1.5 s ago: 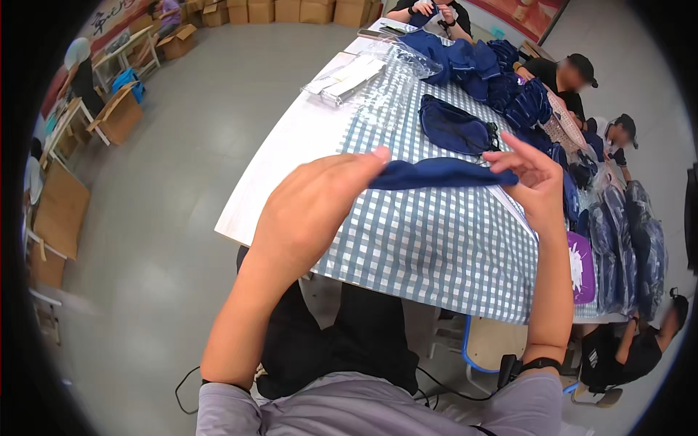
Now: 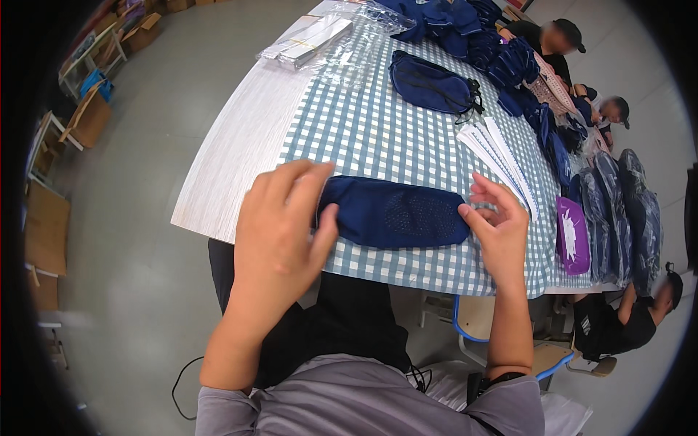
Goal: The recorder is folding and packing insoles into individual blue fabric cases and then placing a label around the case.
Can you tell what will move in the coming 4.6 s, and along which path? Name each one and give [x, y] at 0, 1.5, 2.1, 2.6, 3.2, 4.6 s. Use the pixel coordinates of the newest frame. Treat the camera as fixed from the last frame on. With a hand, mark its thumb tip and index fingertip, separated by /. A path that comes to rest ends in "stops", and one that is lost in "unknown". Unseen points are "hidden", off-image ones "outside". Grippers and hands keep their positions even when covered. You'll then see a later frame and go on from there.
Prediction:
navy sock with grip dots: [393, 214] [385, 209] [385, 209] [396, 205] [401, 203] [388, 204]
navy eye mask with black straps: [433, 83] [433, 83] [376, 45] [242, 154] [231, 155] [231, 155]
left hand: [318, 205]/[322, 163] [308, 187]/[314, 143] [281, 161]/[253, 101] [225, 144]/[222, 124] [355, 198]/[382, 152] [337, 269]/[350, 253]
right hand: [459, 211]/[468, 177] [438, 77]/[431, 63] [409, 40]/[410, 35] [458, 212]/[468, 191] [465, 192]/[474, 136] [414, 145]/[413, 118]

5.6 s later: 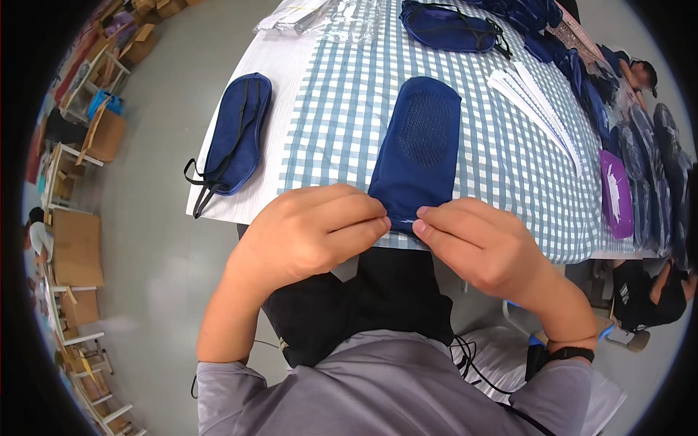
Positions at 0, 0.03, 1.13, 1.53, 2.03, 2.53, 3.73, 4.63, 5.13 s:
navy sock with grip dots: [418, 156] [418, 156] [421, 151] [419, 153] [424, 148] [428, 137] [430, 142] [426, 134] [429, 129]
left hand: [364, 234]/[374, 221] [364, 235]/[373, 222] [356, 228]/[364, 217] [354, 230]/[358, 223] [373, 202]/[390, 194] [372, 184]/[387, 178] [374, 168]/[384, 158] [379, 180]/[399, 171] [387, 177]/[403, 167]
right hand: [427, 242]/[424, 228] [426, 243]/[422, 229] [430, 226]/[426, 218] [427, 235]/[425, 224] [424, 224]/[425, 211] [418, 217]/[427, 209] [427, 211]/[423, 198] [428, 190]/[426, 178] [431, 170]/[427, 169]

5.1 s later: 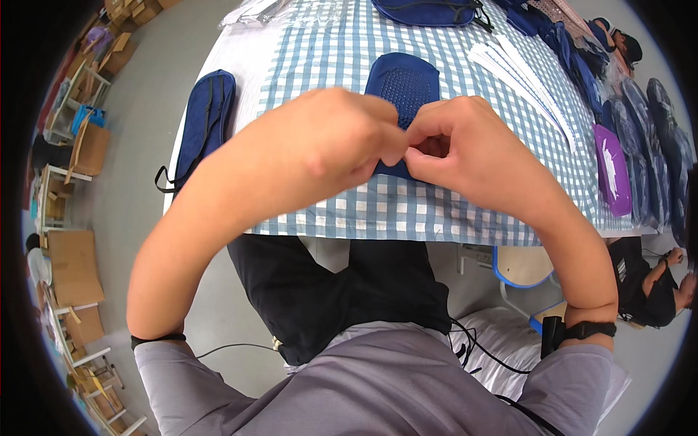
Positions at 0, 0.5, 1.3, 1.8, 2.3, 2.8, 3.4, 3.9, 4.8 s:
navy sock with grip dots: [405, 109] [408, 116] [411, 99] [411, 104] [409, 114] [411, 107] [409, 119] [403, 105] [406, 90]
left hand: [362, 165]/[378, 152] [360, 170]/[382, 156] [374, 139]/[387, 131] [367, 154]/[391, 137] [377, 133]/[385, 123] [374, 134]/[392, 120] [378, 122]/[390, 110] [380, 97]/[386, 90] [380, 87]/[388, 81]
right hand: [410, 154]/[406, 153] [410, 188]/[411, 176] [419, 139]/[416, 137] [412, 169]/[423, 161] [419, 134]/[422, 126] [420, 122]/[422, 122] [415, 133]/[419, 119] [420, 103]/[424, 102] [420, 93]/[427, 86]

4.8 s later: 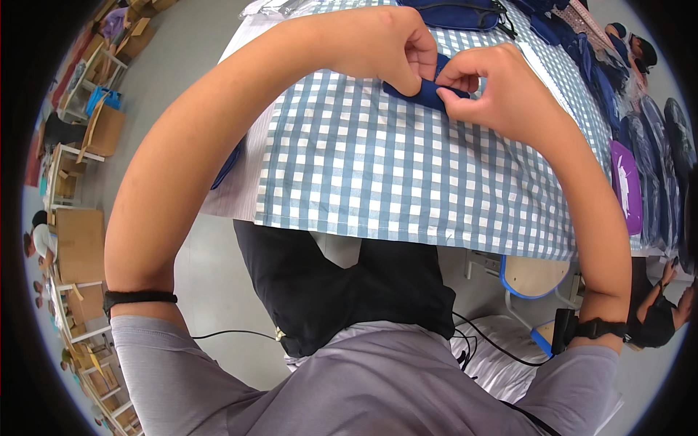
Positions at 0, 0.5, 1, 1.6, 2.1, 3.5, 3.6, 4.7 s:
navy sock with grip dots: [428, 92] [430, 89] [426, 79] [430, 69] [433, 68] [429, 49] [429, 48] [455, 39]
left hand: [401, 86]/[410, 81] [403, 87]/[421, 72] [406, 71]/[417, 65] [406, 66]/[423, 56] [406, 69]/[419, 59] [408, 50]/[424, 38] [407, 49]/[423, 37] [414, 39]/[445, 22]
right hand: [442, 96]/[449, 89] [441, 83]/[446, 77] [439, 79]/[439, 69] [443, 60]/[444, 63] [444, 70]/[451, 63] [440, 65]/[441, 44] [440, 64]/[440, 42] [474, 58]/[460, 32]

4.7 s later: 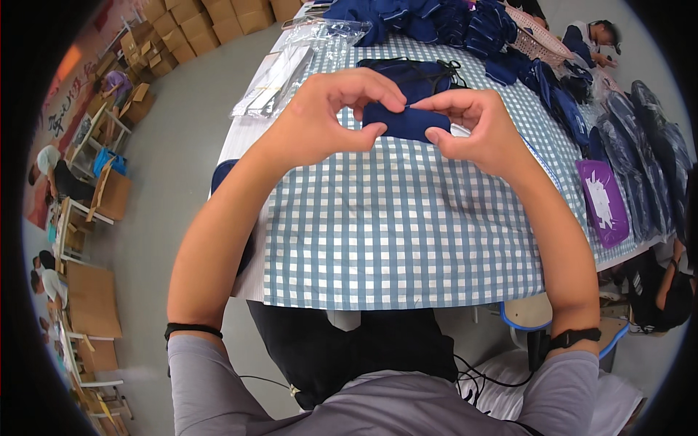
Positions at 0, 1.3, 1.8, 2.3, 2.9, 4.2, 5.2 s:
navy sock with grip dots: [406, 122] [425, 139] [415, 162] [403, 178] [335, 202] [356, 188] [360, 280]
navy eye mask with black straps: [224, 180] [224, 180] [224, 180] [224, 180] [249, 225] [369, 249] [367, 229]
left hand: [370, 132]/[393, 111] [388, 146]/[407, 129] [396, 164]/[399, 145] [377, 192]/[378, 169] [233, 217]/[225, 212] [362, 308]/[371, 288] [376, 313]/[373, 299]
right hand: [424, 136]/[412, 111] [439, 130]/[415, 138] [419, 169]/[415, 149] [408, 183]/[401, 165] [348, 215]/[345, 181] [361, 194]/[360, 180] [368, 283]/[371, 266]

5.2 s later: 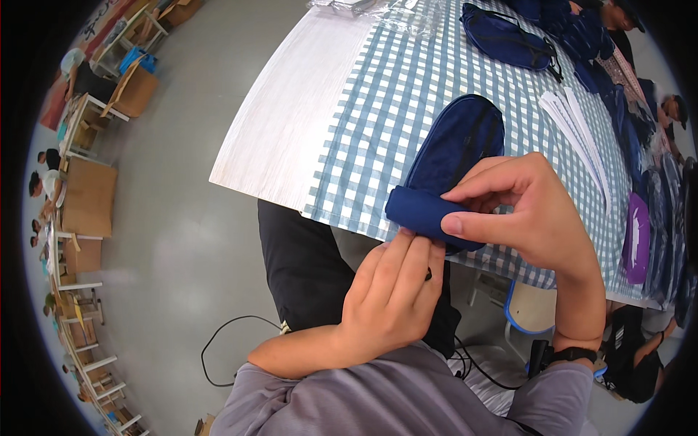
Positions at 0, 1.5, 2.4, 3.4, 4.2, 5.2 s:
navy eye mask with black straps: [456, 163] [440, 160] [444, 163] [445, 166] [449, 165] [456, 160]
left hand: [424, 261]/[432, 244] [417, 259]/[418, 244] [412, 289]/[388, 291] [419, 301]/[419, 281] [400, 293]/[424, 286] [419, 180]/[425, 172]
right hand: [446, 223]/[447, 206] [444, 214]/[446, 205] [451, 214]/[449, 201] [451, 214]/[451, 201] [443, 208]/[443, 198] [448, 205]/[444, 202]

